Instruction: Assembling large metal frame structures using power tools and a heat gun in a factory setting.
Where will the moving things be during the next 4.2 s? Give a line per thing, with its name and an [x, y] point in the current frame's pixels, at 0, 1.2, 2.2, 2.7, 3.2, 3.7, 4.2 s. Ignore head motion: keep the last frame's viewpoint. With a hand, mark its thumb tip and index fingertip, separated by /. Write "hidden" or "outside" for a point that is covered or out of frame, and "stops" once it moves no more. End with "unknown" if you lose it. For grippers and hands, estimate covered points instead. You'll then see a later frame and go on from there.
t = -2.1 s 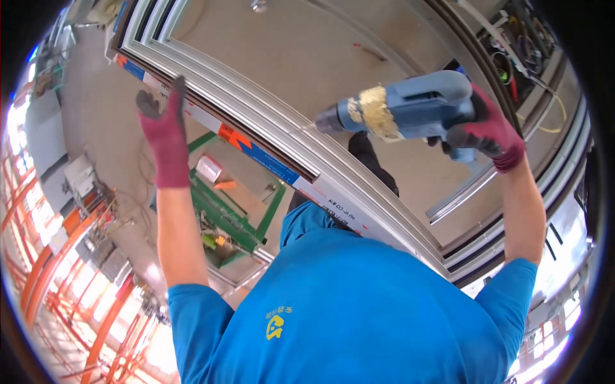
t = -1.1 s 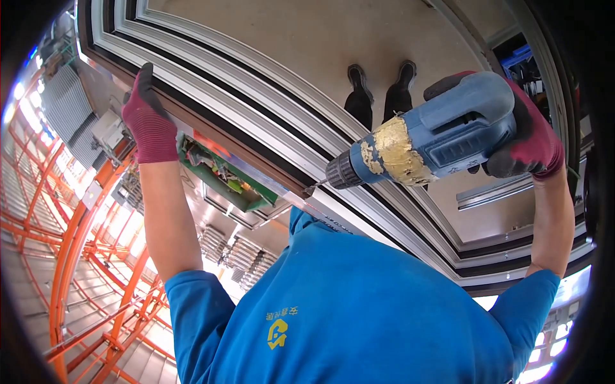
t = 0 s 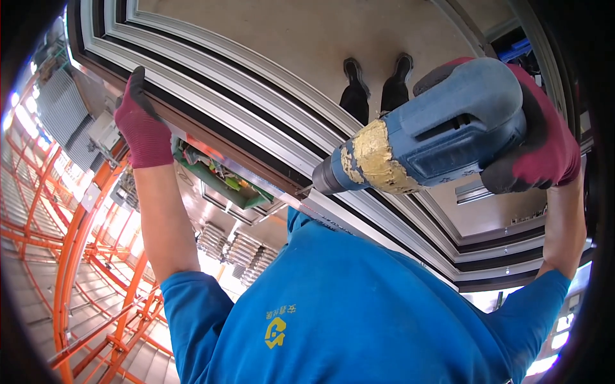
blue electric drill with yellowish tape: [428, 134] [416, 138] [415, 107] [407, 110] [388, 118] hidden [561, 82]
left hand: [137, 69]/[141, 73] [139, 70]/[142, 72] [135, 75]/[138, 77] [134, 75]/[137, 75] [140, 77]/[138, 72] [138, 83]/[145, 71] [140, 73]/[147, 64]
right hand: [501, 174]/[478, 65] [476, 188]/[446, 80] [480, 125]/[459, 49] [471, 130]/[452, 55] [434, 146]/[406, 65] unknown

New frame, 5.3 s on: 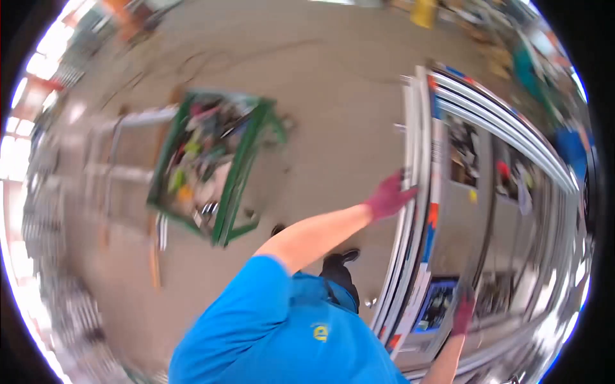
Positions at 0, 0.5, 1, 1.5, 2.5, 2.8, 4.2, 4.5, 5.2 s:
left hand: [417, 189]/[404, 169] [292, 230]/[291, 231] [300, 342]/[299, 339] [331, 383]/[333, 378] outside outside outside outside outside
right hand: [461, 297]/[468, 287] [408, 281]/[430, 283] outside/[288, 383] outside outside outside outside outside outside

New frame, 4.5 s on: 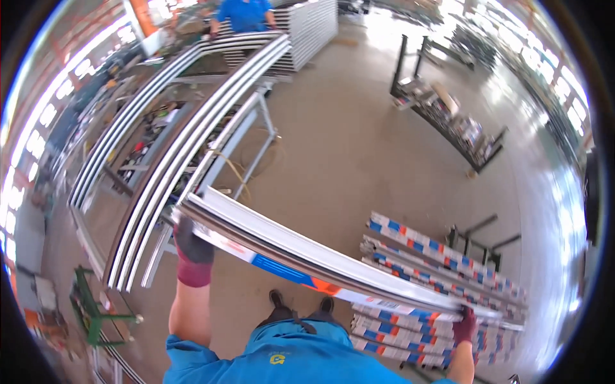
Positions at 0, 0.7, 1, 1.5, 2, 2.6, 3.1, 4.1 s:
long aluminum profile with printed protective film: [351, 278] [285, 266] [337, 302] [362, 289] [317, 300] [193, 316] [133, 252] [99, 210]
left hand: [182, 218]/[194, 197] [114, 180]/[132, 172] [124, 178]/[140, 173] [168, 196]/[166, 180] [121, 240]/[108, 232] [110, 345]/[102, 336] [138, 381]/[134, 371] [92, 280]/[96, 278]
right hand: [455, 321]/[462, 308] [398, 308]/[403, 294] [385, 303]/[388, 294] [369, 306]/[373, 292] [371, 320]/[369, 309] [251, 300]/[243, 292] [161, 236]/[156, 235] [111, 219]/[118, 215]

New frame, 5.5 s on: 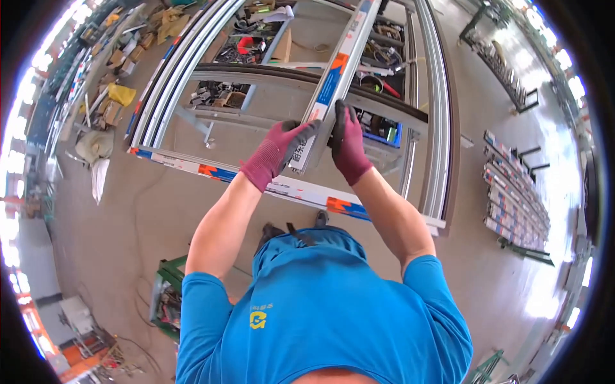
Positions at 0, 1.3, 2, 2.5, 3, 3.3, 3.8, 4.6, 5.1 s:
long aluminum profile with printed protective film: [344, 60] [247, 84] [288, 95] [280, 85] [285, 84] [289, 97] [273, 90] hidden hidden
green cordless screwdriver: hidden hidden hidden hidden hidden [198, 318] [198, 318] [140, 308] [138, 295]
left hand: [310, 126]/[316, 130] [241, 116]/[250, 125] [276, 151]/[263, 151] [264, 146]/[263, 154] [262, 126]/[268, 139] [273, 132]/[281, 140] [279, 121]/[280, 126] [192, 286]/[194, 289] [194, 287]/[197, 287]
right hand: [337, 105]/[332, 103] [240, 140]/[242, 135] [329, 168]/[345, 168] [323, 167]/[333, 174] [297, 222]/[313, 225] [220, 295]/[226, 304] [188, 302]/[192, 314] [143, 293]/[144, 296] [141, 283]/[141, 285]

